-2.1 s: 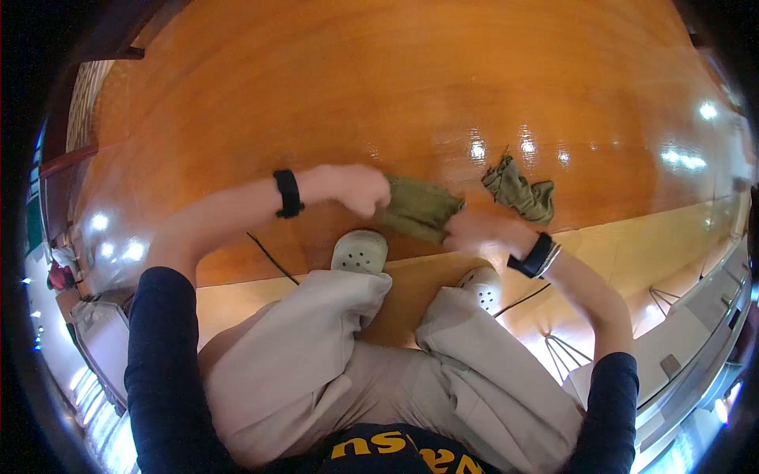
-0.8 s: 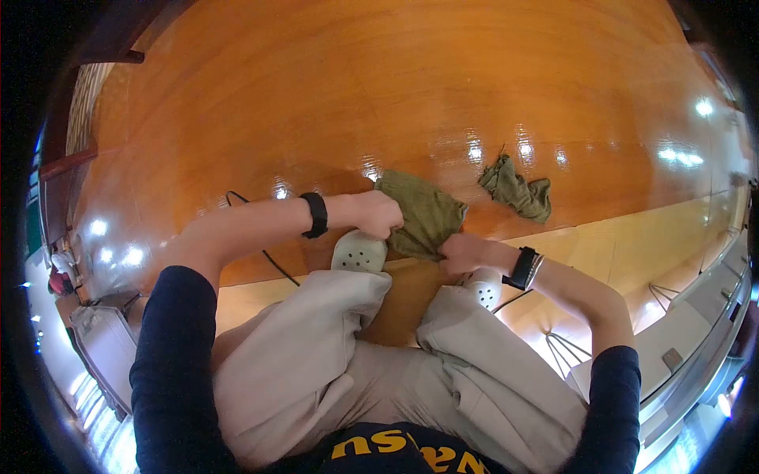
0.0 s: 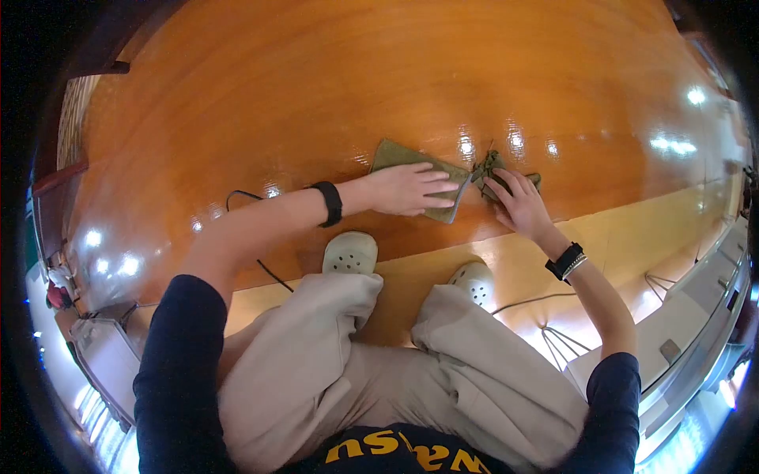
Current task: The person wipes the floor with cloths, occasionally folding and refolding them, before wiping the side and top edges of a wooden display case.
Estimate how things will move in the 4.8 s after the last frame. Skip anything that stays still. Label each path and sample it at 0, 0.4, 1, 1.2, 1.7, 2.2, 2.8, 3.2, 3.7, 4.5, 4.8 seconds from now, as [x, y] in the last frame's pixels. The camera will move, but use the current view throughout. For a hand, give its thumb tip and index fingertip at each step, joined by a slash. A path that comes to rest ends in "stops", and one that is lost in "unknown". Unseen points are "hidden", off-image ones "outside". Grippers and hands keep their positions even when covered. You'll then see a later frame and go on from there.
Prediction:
green cloth with blue edge: [421, 180] [415, 164] [325, 44] [308, 26] outside [417, 86] [408, 35] [400, 23] [395, 27] [269, 80] [423, 131]
crumpled dark green cloth: [500, 179] [506, 150] [536, 105] [536, 103] [537, 102] [522, 102] [531, 66] [630, 168] [534, 70] [553, 138] [584, 150]
left hand: [422, 210]/[449, 201] [414, 193]/[442, 184] [339, 51]/[339, 28] [324, 23]/[321, 4] [427, 5]/outside [428, 117]/[453, 96] [415, 55]/[434, 33] [406, 38]/[422, 17] [406, 41]/[413, 20] [275, 81]/[260, 82] [433, 152]/[444, 132]
right hand: [500, 205]/[491, 177] [511, 167]/[496, 143] [542, 116]/[538, 90] [543, 117]/[538, 90] [542, 114]/[538, 89] [514, 112]/[514, 88] [532, 78]/[534, 56] [628, 167]/[632, 162] [526, 68]/[529, 52] [554, 151]/[552, 131] [576, 155]/[586, 138]

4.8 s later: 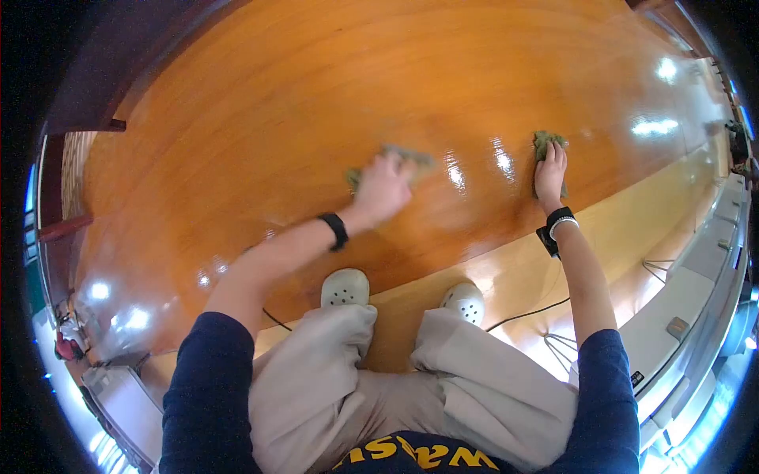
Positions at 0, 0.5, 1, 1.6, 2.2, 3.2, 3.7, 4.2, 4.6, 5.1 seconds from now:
green cloth with blue edge: [391, 169] [360, 208] [241, 177] [373, 255] [216, 217] [253, 302] [244, 201] [308, 260] [196, 262] [326, 159]
crumpled dark green cloth: [550, 155] [549, 155] [548, 154] [548, 154] [548, 154] [547, 155] [548, 154] [546, 156] [547, 156] [398, 262]
left hand: [403, 187]/[409, 167] [349, 216]/[362, 210] [240, 167]/[221, 167] [364, 263]/[380, 263] [221, 214]/[208, 220] [252, 317]/[257, 304] [248, 208]/[240, 195] [312, 284]/[319, 280] [199, 262]/[197, 257] [331, 159]/[334, 142]
right hand: [543, 161]/[549, 143] [544, 163]/[550, 143] [544, 163]/[551, 143] [547, 165]/[550, 143] [546, 164]/[547, 144] [546, 163]/[547, 145] [546, 164]/[550, 145] [544, 165]/[548, 145] [542, 165]/[548, 147] [388, 292]/[370, 285]

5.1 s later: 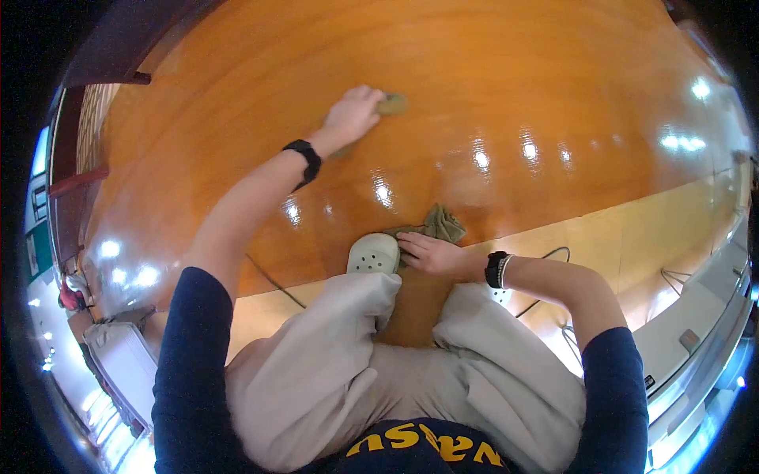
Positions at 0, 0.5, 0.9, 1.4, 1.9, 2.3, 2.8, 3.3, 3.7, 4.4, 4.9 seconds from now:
green cloth with blue edge: [370, 115] [324, 124] [266, 122] [406, 144] [415, 171] [405, 170] [427, 198] [352, 92] [349, 114] [350, 115] [343, 89]
crumpled dark green cloth: [433, 230] [592, 146] [595, 148] [595, 150] [487, 231] [580, 180] [536, 141] [508, 107] [570, 134] [516, 83] [546, 126]
left hand: [375, 116]/[380, 99] [311, 135]/[321, 122] [270, 110]/[256, 102] [415, 171]/[435, 159] [407, 193]/[434, 187] [399, 196]/[426, 187] [417, 209]/[439, 208] [346, 101]/[354, 78] [344, 135]/[355, 109] [347, 135]/[356, 111] [346, 99]/[344, 71]
right hand: [419, 260]/[402, 250] [594, 152]/[598, 133] [588, 157]/[598, 139] [587, 156]/[596, 139] [486, 259]/[469, 251] [583, 197]/[571, 176] [533, 156]/[522, 130] [507, 112]/[497, 98] [564, 137]/[562, 114] [520, 89]/[511, 68] [545, 134]/[535, 108]

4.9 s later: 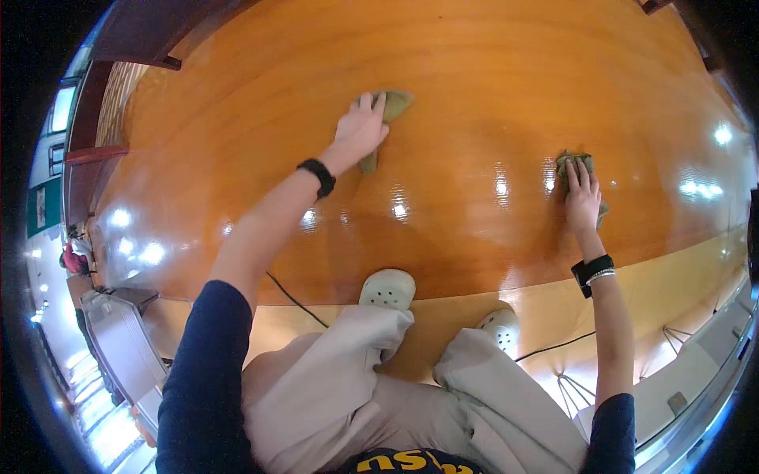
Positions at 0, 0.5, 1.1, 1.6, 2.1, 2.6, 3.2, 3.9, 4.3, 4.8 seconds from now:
green cloth with blue edge: [379, 116] [463, 82] [399, 78] [259, 128] [464, 213] [279, 139] [270, 135] [432, 207] [421, 216] [499, 174]
crumpled dark green cloth: [578, 181] [559, 209] [555, 213] [556, 215] [556, 213] [502, 218] [588, 189] [590, 208] [523, 241] [582, 261]
left hand: [381, 127]/[383, 96] [476, 92]/[488, 85] [392, 87]/[406, 72] [264, 128]/[261, 110] [467, 239]/[484, 239] [274, 159]/[280, 130] [276, 148]/[266, 129] [429, 230]/[462, 226] [403, 217]/[429, 225] [493, 158]/[516, 151]
right hand: [575, 190]/[570, 161] [552, 221]/[548, 195] [551, 226]/[541, 200] [550, 228]/[543, 200] [551, 228]/[544, 198] [497, 238]/[481, 217] [593, 180]/[600, 163] [593, 206]/[602, 190] [514, 255]/[506, 234] [584, 266]/[587, 244]

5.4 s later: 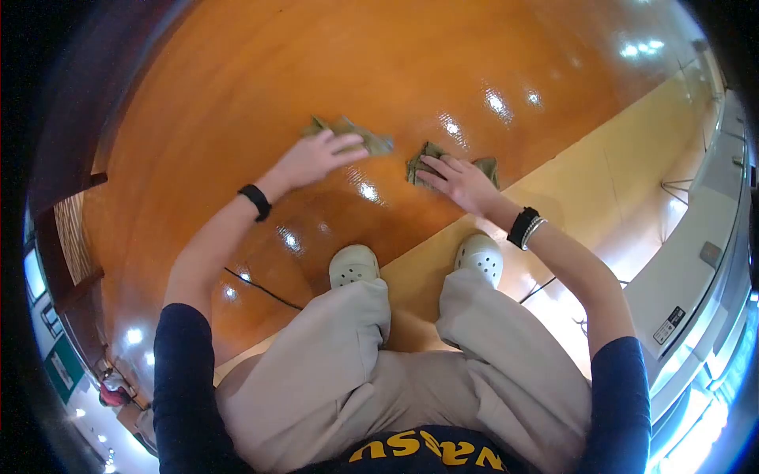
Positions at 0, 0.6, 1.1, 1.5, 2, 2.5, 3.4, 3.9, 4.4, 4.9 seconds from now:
green cloth with blue edge: [349, 136] [213, 150] [229, 132] [376, 172] [203, 167] [341, 134] [199, 236] [274, 126] [218, 161] [260, 116]
crumpled dark green cloth: [448, 169] [459, 88] [414, 108] [480, 73] [350, 153] [418, 112] [466, 90] [372, 165] [379, 155] [380, 155]
left hand: [329, 158]/[362, 151] [223, 162]/[210, 141] [229, 129]/[218, 110] [369, 195]/[398, 175] [206, 169]/[195, 154] [352, 154]/[366, 127] [198, 239]/[185, 238] [284, 140]/[283, 109] [215, 170]/[206, 149] [269, 129]/[270, 100]
right hand: [445, 187]/[423, 171] [450, 95]/[437, 73] [424, 124]/[399, 115] [481, 78]/[469, 55] [353, 172]/[326, 168] [430, 132]/[400, 115] [457, 105]/[447, 76] [386, 191]/[354, 179] [391, 180]/[361, 166] [389, 179]/[361, 166]

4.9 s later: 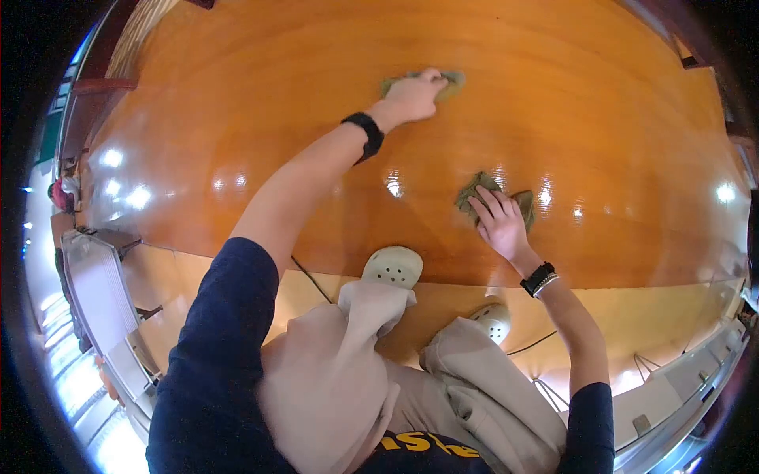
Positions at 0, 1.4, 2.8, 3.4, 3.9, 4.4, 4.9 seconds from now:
green cloth with blue edge: [425, 84] [408, 117] [267, 282] [381, 212] [252, 254] [253, 216] [269, 160]
crumpled dark green cloth: [492, 201] [492, 200] [576, 159] [565, 181] [509, 166] [491, 133] [494, 132]
left hand: [424, 102]/[443, 80] [390, 123]/[418, 100] [270, 292]/[250, 271] [365, 232]/[385, 204] [258, 270]/[238, 249] [253, 230]/[238, 205] [261, 172]/[253, 140]
right hand: [482, 223]/[474, 198] [482, 222]/[474, 198] [567, 156]/[574, 138] [559, 192]/[560, 168] [505, 172]/[492, 152] [488, 136]/[475, 117] [485, 140]/[474, 118]

